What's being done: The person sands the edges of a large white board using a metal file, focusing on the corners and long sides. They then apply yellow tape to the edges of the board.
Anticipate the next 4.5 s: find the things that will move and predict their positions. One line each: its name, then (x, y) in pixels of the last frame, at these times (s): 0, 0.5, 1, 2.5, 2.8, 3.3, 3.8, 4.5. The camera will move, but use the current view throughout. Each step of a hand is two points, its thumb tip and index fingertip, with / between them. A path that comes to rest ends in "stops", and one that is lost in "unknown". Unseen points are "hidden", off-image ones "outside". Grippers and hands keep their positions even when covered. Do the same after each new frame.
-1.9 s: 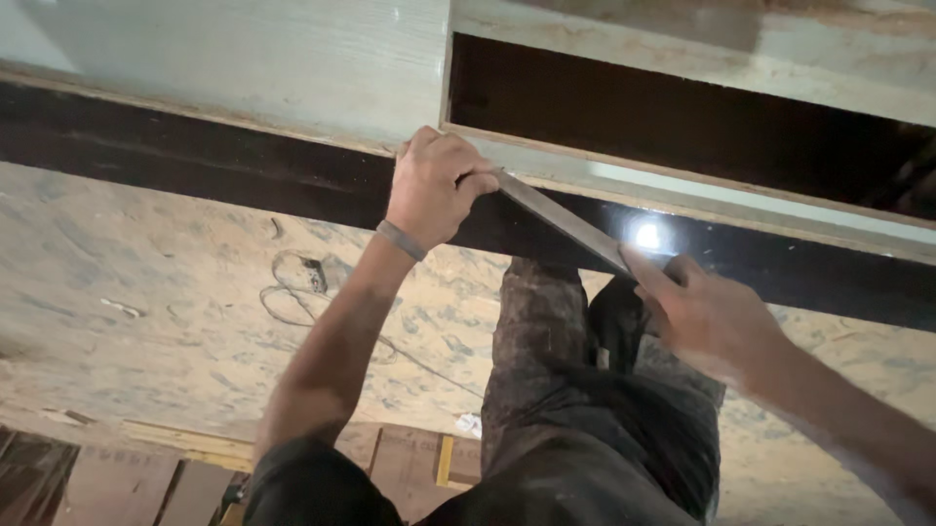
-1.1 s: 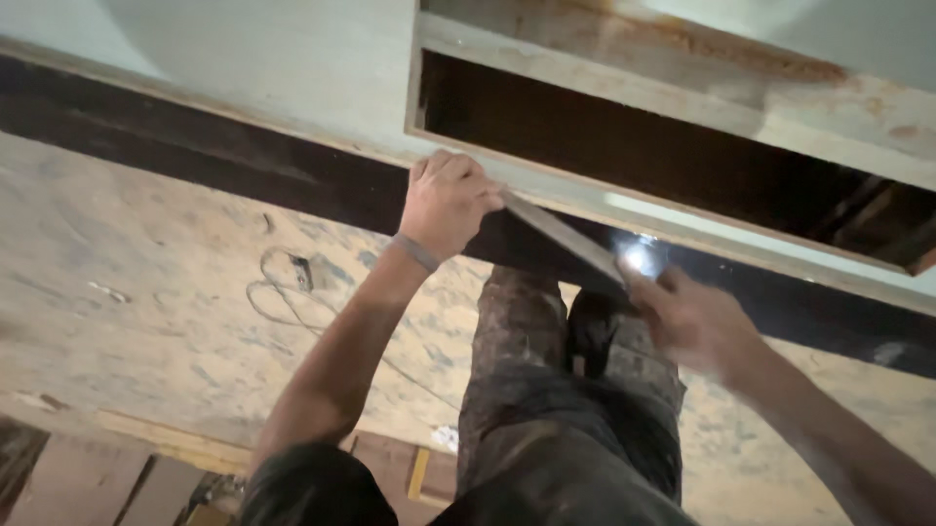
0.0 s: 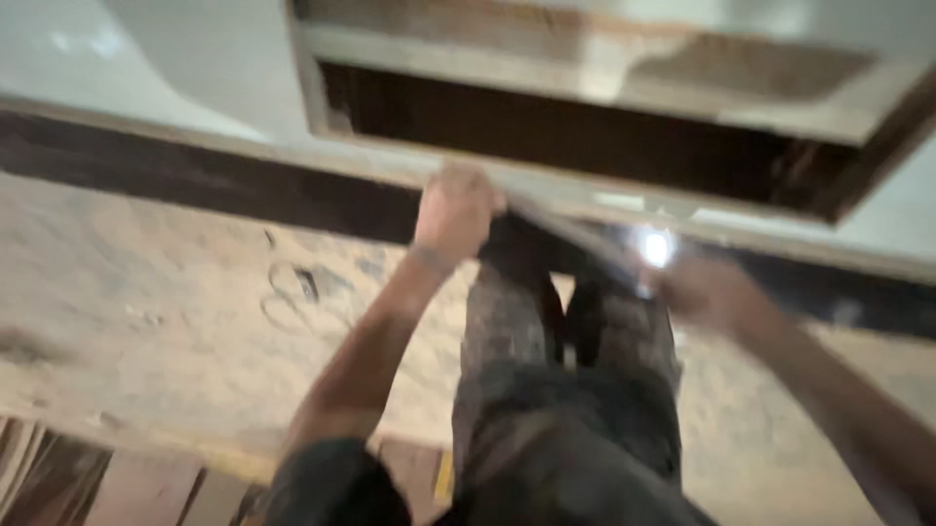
metal file with white handle: (600, 251) (650, 271) (697, 297) (752, 308) (747, 314) (754, 305) (727, 318) (723, 316)
left hand: (496, 199)/(492, 201) (543, 215)/(546, 219) (597, 250)/(592, 245) (400, 184)/(395, 184) (301, 162)/(307, 167) (295, 172)/(280, 154) (317, 142)/(315, 141) (475, 169)/(476, 141)
right hand: (649, 288)/(624, 245) (695, 301)/(668, 263) (736, 299)/(732, 300) (756, 355)/(765, 316) (751, 366)/(760, 328) (751, 358)/(757, 321) (735, 367)/(743, 326) (765, 367)/(748, 318)

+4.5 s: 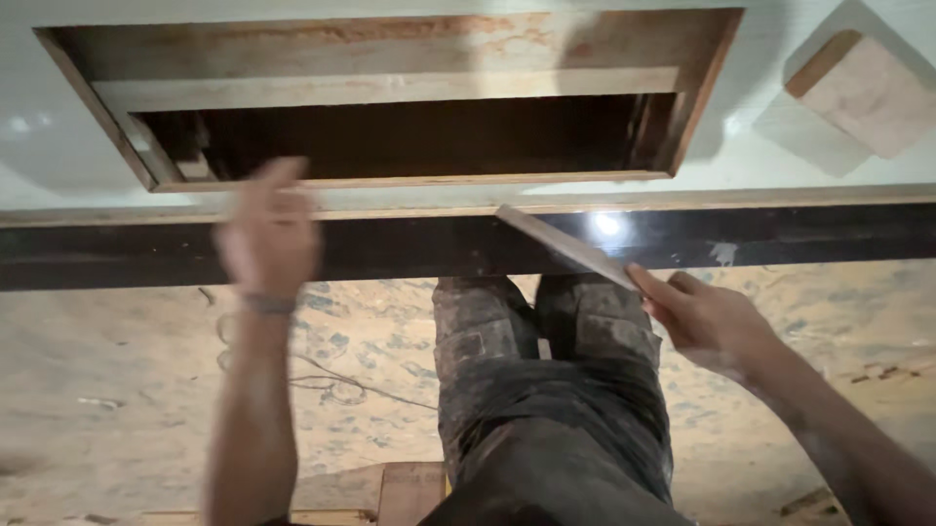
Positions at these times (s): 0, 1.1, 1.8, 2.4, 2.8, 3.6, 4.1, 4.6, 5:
metal file with white handle: (607, 269) (650, 242) (709, 236) (799, 225) (816, 234) (897, 232) (902, 252) outside outside
left hand: (301, 187)/(294, 160) (528, 214)/(525, 217) (588, 205)/(586, 201) (659, 206)/(646, 206) (714, 206)/(700, 207) (764, 203)/(759, 199) (801, 215)/(794, 209) (833, 208)/(835, 213) (899, 199)/(890, 198)
right hand: (653, 308)/(630, 265) (685, 267)/(655, 220) (747, 264)/(715, 229) (812, 261)/(782, 223) (843, 246)/(814, 214) (935, 263)/(909, 224) (932, 285)/(897, 242) outside/(933, 209) outside

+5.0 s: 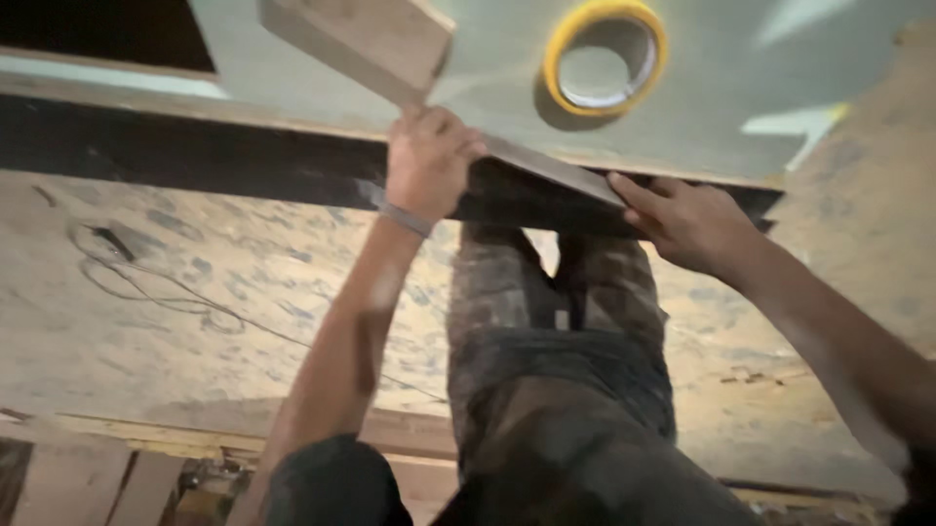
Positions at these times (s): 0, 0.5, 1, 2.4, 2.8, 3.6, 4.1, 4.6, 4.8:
metal file with white handle: (592, 187) (667, 205) (738, 203) (779, 231) (797, 203) outside (899, 249) (869, 262) (866, 258)
left hand: (481, 149)/(472, 145) (549, 160)/(543, 164) (616, 160)/(610, 163) (666, 183)/(674, 179) (682, 180)/(690, 180) (731, 180)/(730, 187) (875, 264)/(895, 229) (814, 248)/(800, 210) (812, 245)/(829, 246)
right hand: (637, 234)/(615, 188) (694, 242)/(673, 201) (759, 232)/(730, 192) (815, 250)/(783, 212) (821, 238)/(811, 220) outside (908, 282)/(899, 246) (879, 295)/(866, 267) (881, 296)/(865, 263)

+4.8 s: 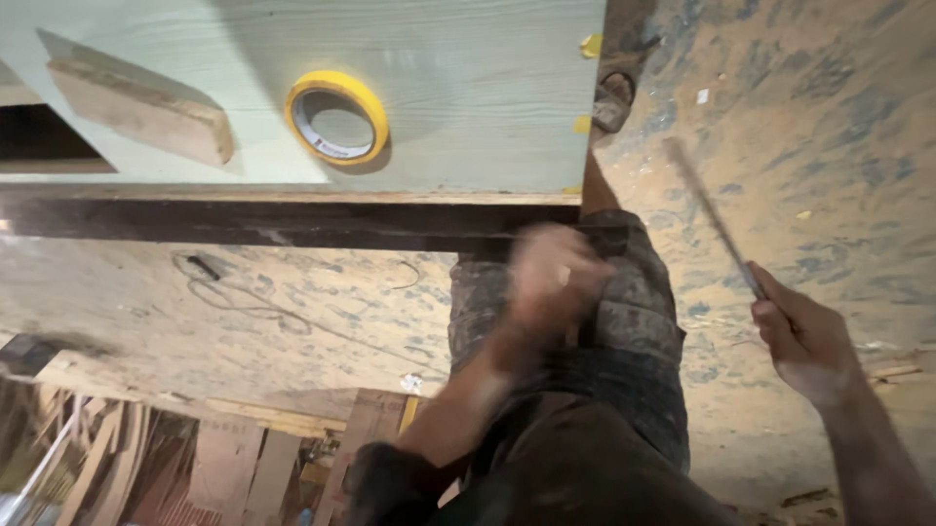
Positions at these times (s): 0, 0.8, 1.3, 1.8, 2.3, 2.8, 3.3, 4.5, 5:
metal file with white handle: (739, 260) (579, 240) (583, 247) (604, 236) (819, 170) (748, 258) (783, 271) (641, 339) (643, 396)
left hand: (594, 264)/(606, 264) (457, 209)/(453, 199) (459, 198)/(461, 196) (471, 194)/(469, 192) (510, 205)/(513, 203) (586, 212)/(577, 210) (541, 212)/(543, 203) (562, 259)/(560, 201) (314, 228)/(259, 195)
right hand: (749, 304)/(744, 265) (621, 273)/(591, 224) (638, 285)/(607, 237) (643, 214)/(675, 219) (830, 240)/(814, 206) (760, 295)/(761, 259) (777, 297)/(776, 268) (628, 356)/(633, 334) (627, 414)/(622, 404)

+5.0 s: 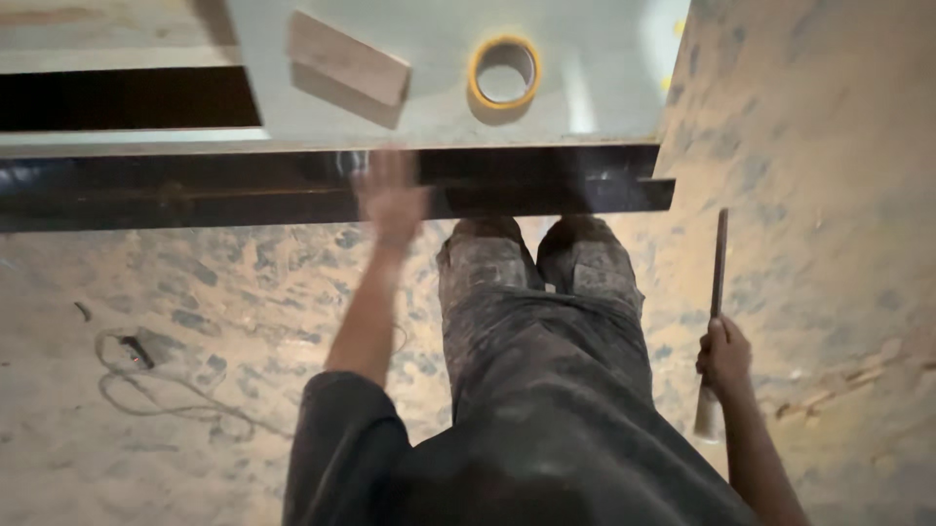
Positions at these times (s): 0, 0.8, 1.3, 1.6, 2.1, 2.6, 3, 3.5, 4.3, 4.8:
metal file with white handle: (715, 314) (640, 68) (569, 21) (584, 41) stops
yellow tape roll: (505, 73) (505, 73) (505, 73) (505, 73) (547, 102) (570, 295) (564, 247) (581, 364) (561, 486) (646, 525)
left hand: (429, 190)/(400, 148) (487, 402)/(486, 389) (502, 368)/(500, 358) (565, 237)/(537, 197) (375, 208)/(354, 177) (403, 419)/(401, 415) (392, 401)/(391, 395) (523, 436)/(515, 447) (467, 448)/(470, 443) outside
right hand: (713, 320)/(703, 319) (640, 114)/(657, 91) (594, 56)/(595, 26) (538, 128)/(524, 103) (537, 132)/(539, 121) (568, 306)/(570, 295) (571, 266)/(561, 260) (602, 397)/(588, 381) outside/(565, 512) outside

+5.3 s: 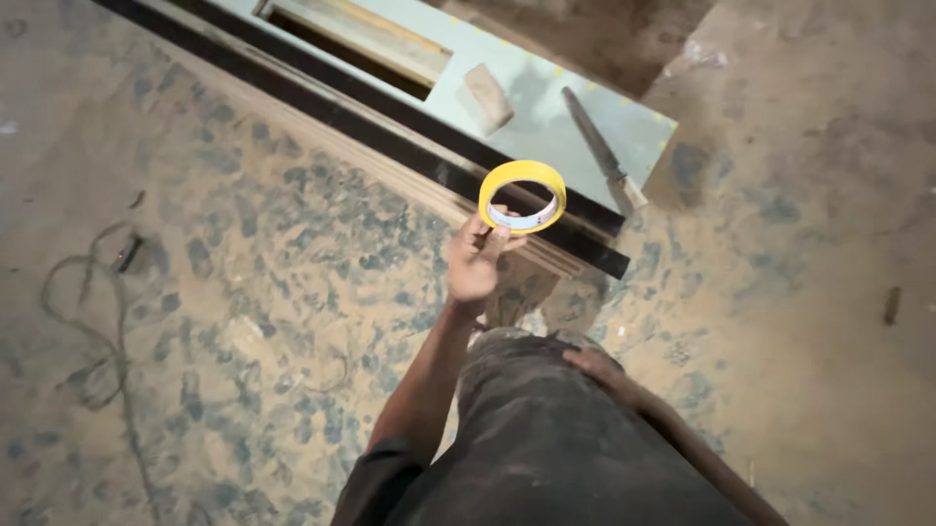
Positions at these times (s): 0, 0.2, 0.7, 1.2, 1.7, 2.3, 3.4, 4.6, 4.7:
yellow tape roll: (522, 197) (500, 225) (519, 230) (485, 248) (503, 252) (483, 268) (475, 283) (441, 300) (435, 301)
left hand: (500, 231)/(505, 214) (490, 248)/(506, 232) (483, 256)/(492, 230) (436, 204)/(464, 212) (453, 233)/(463, 219) (431, 271)/(434, 240) (446, 298)/(433, 260) (396, 340)/(387, 302) (381, 343)/(373, 303)
right hand: (576, 373)/(560, 353) (563, 325)/(555, 303) (519, 273)/(507, 257) (539, 273)/(533, 235) (507, 294)/(514, 254) (498, 304)/(492, 259) (473, 320)/(464, 278) (462, 314)/(446, 281) (464, 313)/(450, 284)

